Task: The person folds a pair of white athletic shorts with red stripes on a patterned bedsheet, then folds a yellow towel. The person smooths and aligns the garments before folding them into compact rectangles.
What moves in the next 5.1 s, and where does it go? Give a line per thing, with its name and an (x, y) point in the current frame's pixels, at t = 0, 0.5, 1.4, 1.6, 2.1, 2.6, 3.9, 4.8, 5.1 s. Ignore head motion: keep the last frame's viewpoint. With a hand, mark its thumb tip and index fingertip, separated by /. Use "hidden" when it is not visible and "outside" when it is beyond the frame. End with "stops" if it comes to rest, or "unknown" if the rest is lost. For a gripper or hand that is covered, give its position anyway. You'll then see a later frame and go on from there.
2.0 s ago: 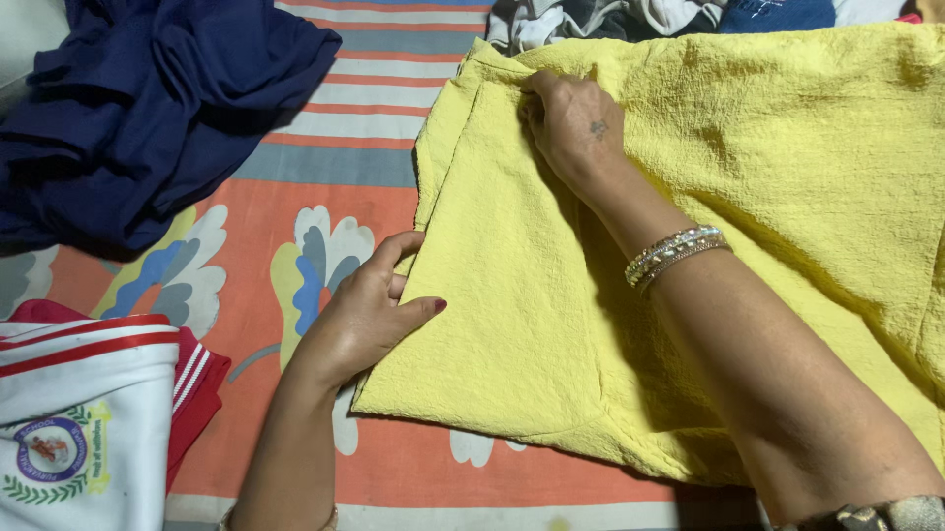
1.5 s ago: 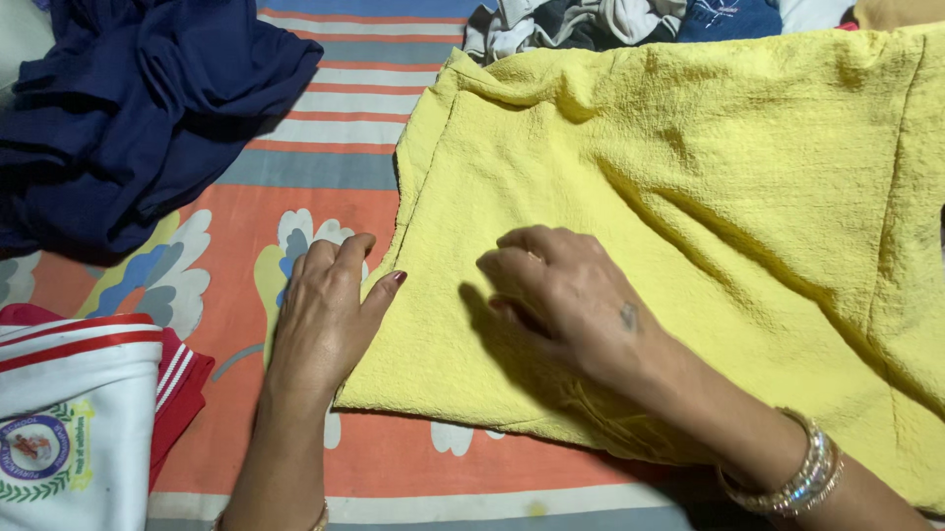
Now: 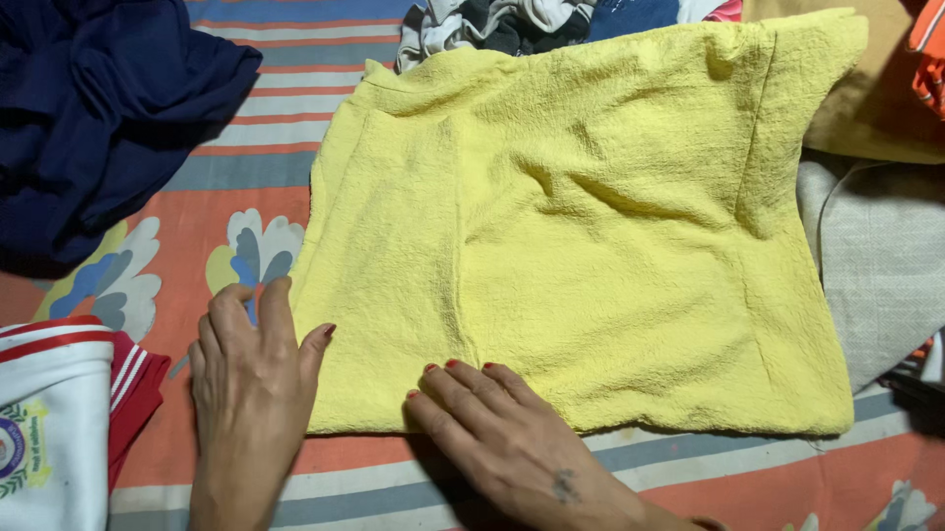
yellow textured garment: (569, 248) (556, 242) (515, 299) (524, 283) (515, 271) (499, 255) (500, 263) (499, 260) (510, 260)
left hand: (339, 340)/(290, 287) (424, 421)/(452, 375) (233, 487)/(276, 449) (224, 409)/(247, 381) (479, 327)/(481, 301) (698, 323)/(688, 298) (648, 283)/(613, 283) (627, 284)/(605, 267) (535, 301)/(536, 289)
right hand: (456, 445)/(426, 391) (731, 427)/(709, 370) (844, 448)/(818, 428) (860, 355)/(837, 341) (798, 300)/(793, 288) (816, 299)/(830, 288) (771, 277)/(793, 273) (628, 334)/(660, 269) (629, 327)/(651, 261)

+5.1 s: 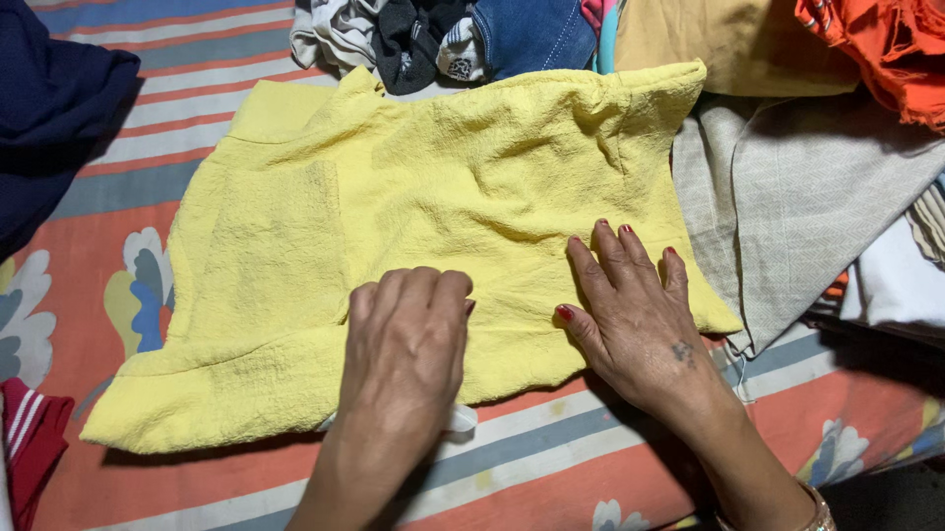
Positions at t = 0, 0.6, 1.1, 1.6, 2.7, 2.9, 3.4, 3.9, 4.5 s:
yellow textured garment: (436, 258) (455, 263) (456, 257) (461, 246) (459, 269) (465, 267) (468, 268) (471, 268) (471, 276)
left hand: (460, 298)/(461, 285) (300, 344)/(258, 365) (271, 311)/(227, 329) (410, 329)/(389, 267) (379, 230)/(343, 166) (378, 254)/(359, 192) (383, 254)/(365, 195) (382, 256)/(366, 198) (388, 257)/(370, 203)
right hand: (561, 311)/(577, 243) (435, 333)/(459, 317) (470, 293)/(481, 281) (411, 370)/(415, 279) (384, 225)/(397, 159) (375, 251)/(382, 190) (379, 253)/(389, 195) (376, 251)/(388, 193) (363, 98)/(383, 113)

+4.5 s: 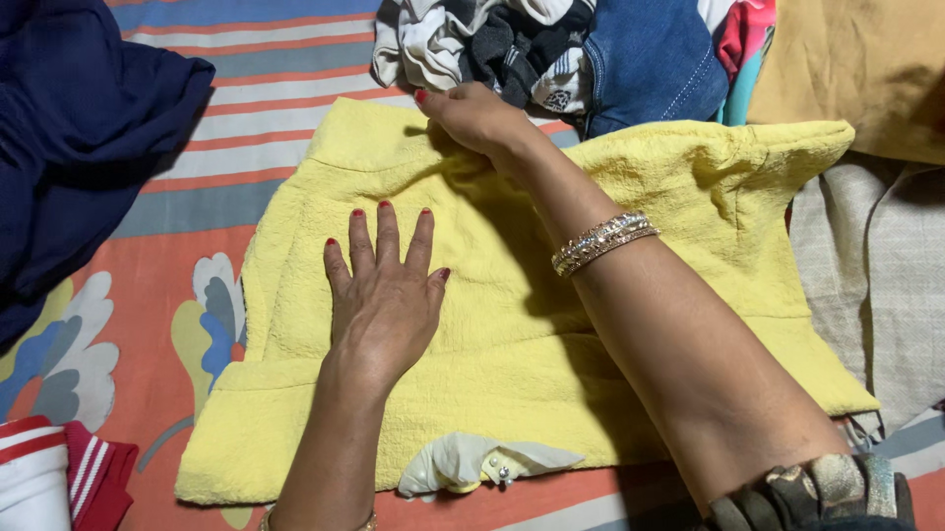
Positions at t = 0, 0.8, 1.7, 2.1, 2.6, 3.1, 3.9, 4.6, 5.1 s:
left hand: (443, 270)/(424, 210) (446, 277)/(429, 217) (448, 280)/(436, 226) (141, 204)/(244, 176) (328, 250)/(261, 209) (332, 276)/(266, 212) (326, 275)/(278, 208) (315, 277)/(283, 209) (310, 285)/(281, 218)
right hand: (421, 99)/(437, 114) (426, 41)/outside (429, 11)/outside (418, 255)/(388, 273) (450, 231)/(421, 225) (450, 210)/(427, 179) (456, 206)/(435, 157) (457, 206)/(427, 161) (486, 189)/(462, 146)

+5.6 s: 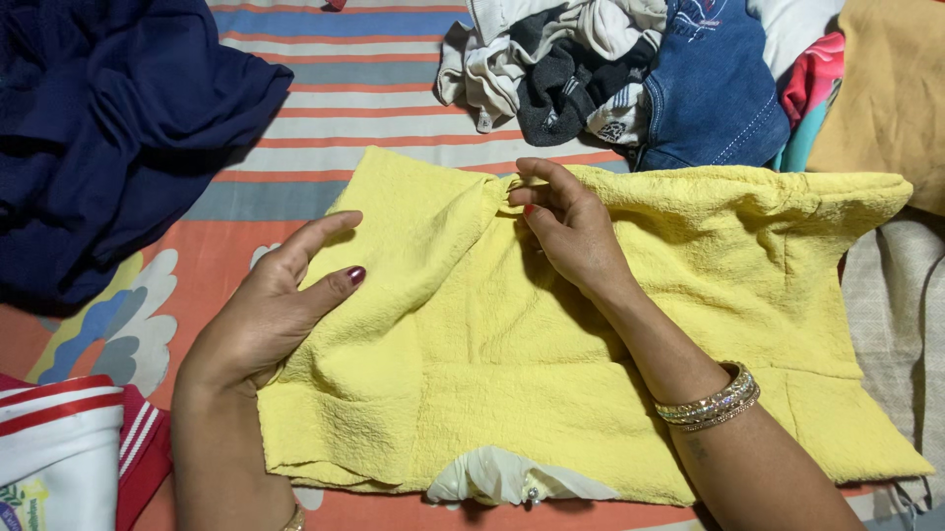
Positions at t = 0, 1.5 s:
left hand: (361, 275)/(359, 222) (351, 250)/(376, 217)
right hand: (532, 210)/(520, 167) (422, 311)/(424, 320)

